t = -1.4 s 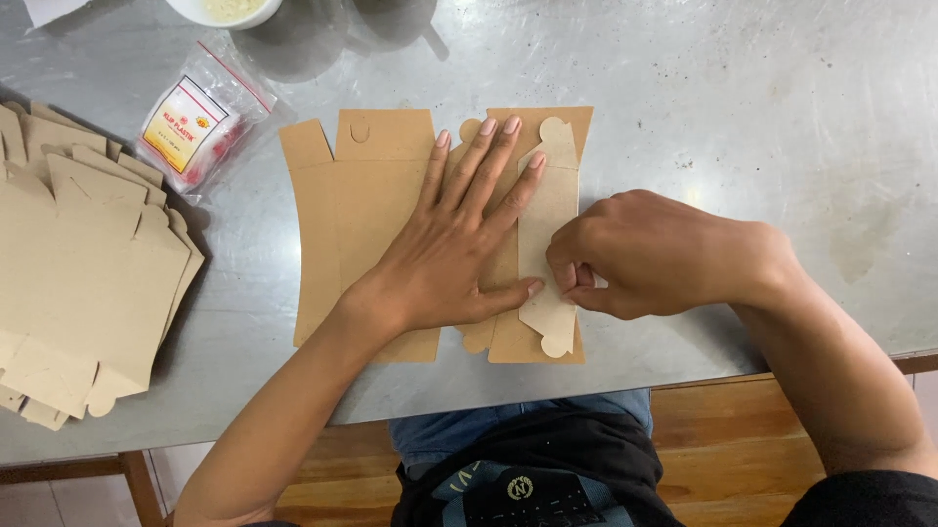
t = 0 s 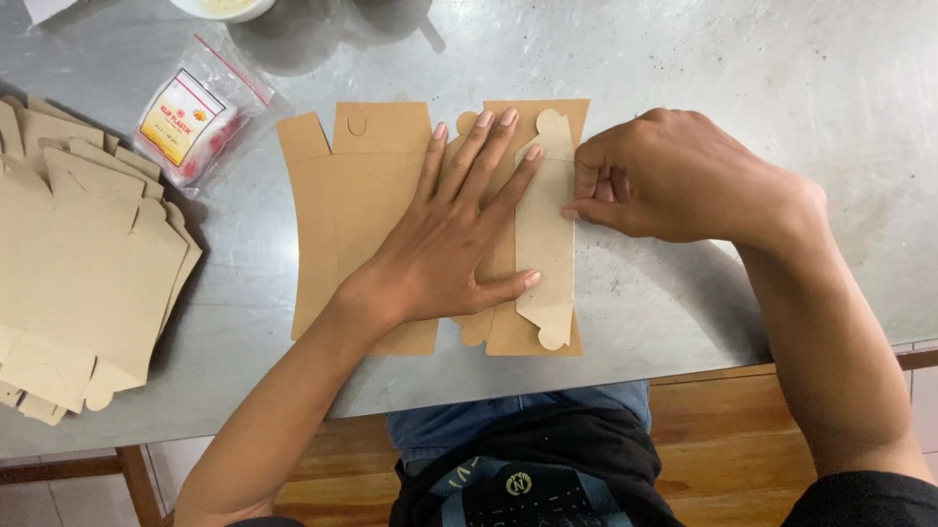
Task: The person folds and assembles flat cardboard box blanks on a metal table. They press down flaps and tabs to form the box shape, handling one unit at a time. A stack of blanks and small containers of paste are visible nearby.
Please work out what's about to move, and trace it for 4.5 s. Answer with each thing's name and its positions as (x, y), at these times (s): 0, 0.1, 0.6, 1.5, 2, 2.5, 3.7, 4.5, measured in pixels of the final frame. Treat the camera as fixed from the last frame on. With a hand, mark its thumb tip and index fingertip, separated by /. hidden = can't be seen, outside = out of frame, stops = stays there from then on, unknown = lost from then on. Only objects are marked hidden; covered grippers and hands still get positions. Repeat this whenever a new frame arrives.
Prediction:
left hand: (543, 275)/(542, 152) (542, 274)/(543, 152) (546, 278)/(543, 153) (542, 276)/(542, 153) (540, 277)/(540, 152) (542, 278)/(540, 153) (542, 276)/(541, 153) (466, 182)/(419, 66)
right hand: (576, 209)/(603, 210) (577, 223)/(601, 225) (572, 263)/(594, 269) (577, 209)/(599, 212) (581, 160)/(602, 152) (580, 232)/(599, 232) (566, 205)/(596, 200) (548, 225)/(566, 131)

